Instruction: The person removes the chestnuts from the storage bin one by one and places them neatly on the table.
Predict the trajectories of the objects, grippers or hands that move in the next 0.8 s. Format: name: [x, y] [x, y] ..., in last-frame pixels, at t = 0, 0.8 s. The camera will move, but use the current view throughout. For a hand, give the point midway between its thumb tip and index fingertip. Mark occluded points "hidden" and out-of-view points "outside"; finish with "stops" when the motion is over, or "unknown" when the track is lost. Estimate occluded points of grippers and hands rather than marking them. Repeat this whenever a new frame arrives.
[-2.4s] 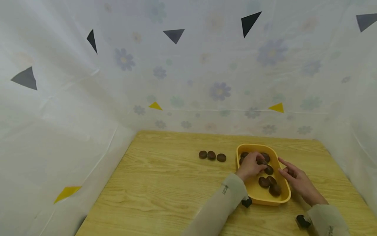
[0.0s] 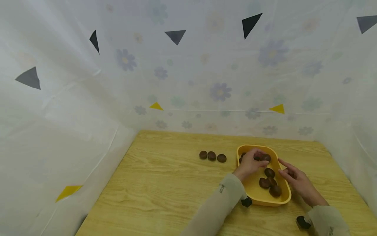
left hand: [269, 159] [261, 153]

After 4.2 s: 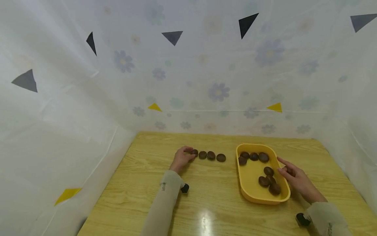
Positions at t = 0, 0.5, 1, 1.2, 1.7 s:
left hand: [196, 152] [194, 152] [192, 145] [198, 143] [221, 145]

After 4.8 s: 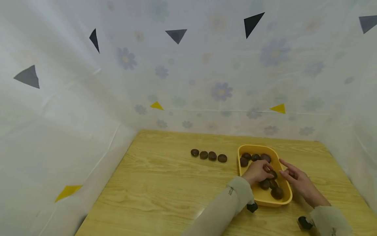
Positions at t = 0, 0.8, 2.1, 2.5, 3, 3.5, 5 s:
dark brown chestnut: [273, 174] [274, 171] [255, 154] [243, 153] [231, 154] [225, 159] [221, 166]
left hand: [275, 174] [277, 171] [258, 155] [246, 153] [234, 154] [228, 158] [223, 164]

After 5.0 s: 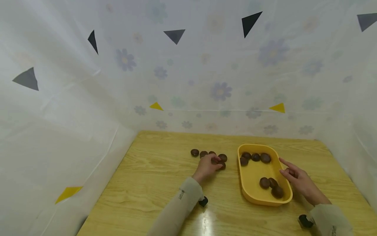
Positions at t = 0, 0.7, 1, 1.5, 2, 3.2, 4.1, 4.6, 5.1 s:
dark brown chestnut: [265, 183] [265, 183] [265, 183] [265, 183] [265, 183] [267, 180] [271, 175] [269, 167] [259, 162]
left hand: [223, 164] [222, 163] [226, 158] [258, 163] [271, 170] [274, 182] [277, 175] [274, 168] [266, 162]

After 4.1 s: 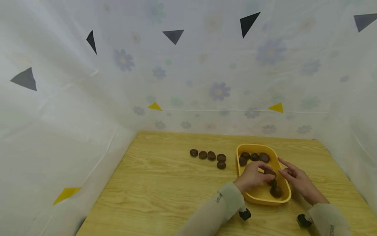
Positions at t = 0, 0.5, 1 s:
dark brown chestnut: [270, 174] [268, 167] [258, 162]
left hand: [276, 174] [273, 168] [264, 162]

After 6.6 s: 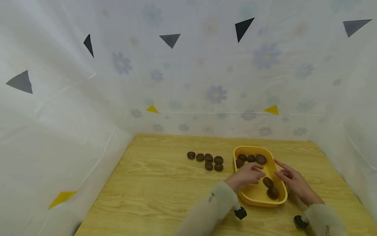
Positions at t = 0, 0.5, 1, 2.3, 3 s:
dark brown chestnut: [268, 182] [268, 182] [268, 181] [271, 178] [261, 168]

